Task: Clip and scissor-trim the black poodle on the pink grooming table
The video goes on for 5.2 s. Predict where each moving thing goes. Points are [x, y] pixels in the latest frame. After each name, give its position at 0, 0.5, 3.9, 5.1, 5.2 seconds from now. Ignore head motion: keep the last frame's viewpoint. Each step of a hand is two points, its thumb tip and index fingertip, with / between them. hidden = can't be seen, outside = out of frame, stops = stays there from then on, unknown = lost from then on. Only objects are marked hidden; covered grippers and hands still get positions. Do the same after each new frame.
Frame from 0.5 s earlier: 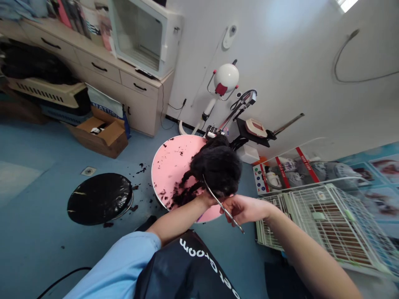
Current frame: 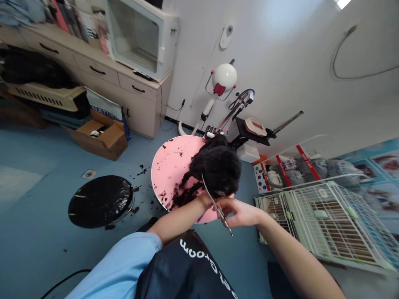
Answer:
curved grooming scissors: [216, 206] [206, 211] hidden [213, 192] [223, 196]

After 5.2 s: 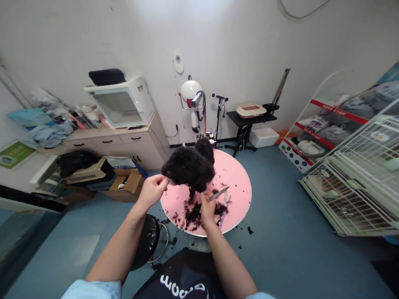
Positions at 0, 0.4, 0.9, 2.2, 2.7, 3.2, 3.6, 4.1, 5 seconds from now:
curved grooming scissors: [216, 195] [233, 150] [226, 164] [209, 189] [209, 201] [213, 196] [213, 193] [203, 204] [210, 206]
black poodle: [193, 166] [197, 166] [200, 166] [204, 166] [203, 169] [200, 174] [200, 174] [196, 173] [202, 164]
left hand: [168, 179]/[166, 187] [178, 160]/[180, 161] [204, 153]/[201, 155] [203, 155]/[198, 158] [195, 162]/[187, 161] [189, 166]/[179, 164] [188, 165]/[177, 165] [183, 165]/[171, 164] [197, 181]/[199, 190]
right hand: [199, 193]/[201, 191] [222, 154]/[221, 159] [216, 176]/[218, 169] [209, 198]/[206, 191] [207, 213]/[202, 198] [218, 207]/[212, 199] [218, 202]/[213, 198] [205, 211]/[199, 201] [200, 215]/[206, 210]

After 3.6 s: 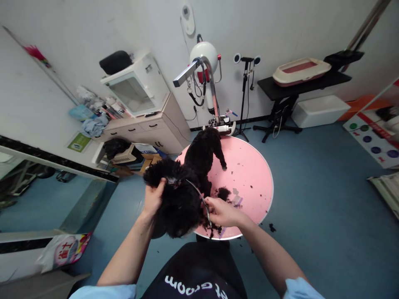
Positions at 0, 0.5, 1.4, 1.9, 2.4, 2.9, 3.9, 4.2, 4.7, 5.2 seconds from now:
curved grooming scissors: [205, 206] [194, 215] [207, 215] [169, 190] [159, 194] [170, 192] [166, 191] [168, 195] [178, 211] [198, 244]
black poodle: [187, 183] [185, 180] [187, 172] [186, 171] [181, 174] [178, 173] [177, 173] [177, 172] [175, 170] [156, 170]
left hand: [166, 176]/[162, 169] [160, 174]/[156, 168] [177, 196]/[180, 206] [161, 177]/[161, 186] [156, 179]/[156, 188] [154, 177]/[153, 187] [156, 175]/[153, 184] [150, 173]/[149, 181] [157, 186]/[159, 192] [163, 178]/[171, 182]
right hand: [209, 219]/[203, 213] [193, 225]/[190, 211] [192, 225]/[202, 217] [151, 191]/[158, 186] [143, 196]/[154, 191] [161, 197]/[169, 194] [156, 196]/[165, 191] [154, 199]/[164, 193] [166, 219]/[175, 211] [192, 249]/[197, 248]

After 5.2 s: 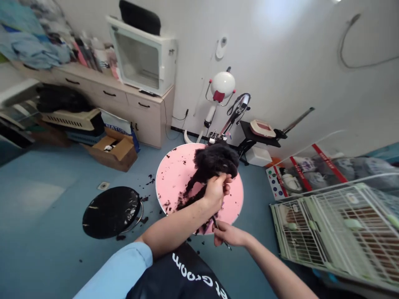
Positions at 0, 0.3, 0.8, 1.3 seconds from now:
curved grooming scissors: [218, 230] [232, 215] [212, 188] hidden
black poodle: [214, 163] [210, 163] [207, 162] [206, 160]
left hand: [229, 172]/[229, 176] [232, 176]/[234, 176] [234, 177]/[235, 177] [226, 182]/[229, 186]
right hand: [214, 234]/[216, 233] [239, 221]/[234, 217] [238, 208]/[235, 206] unknown

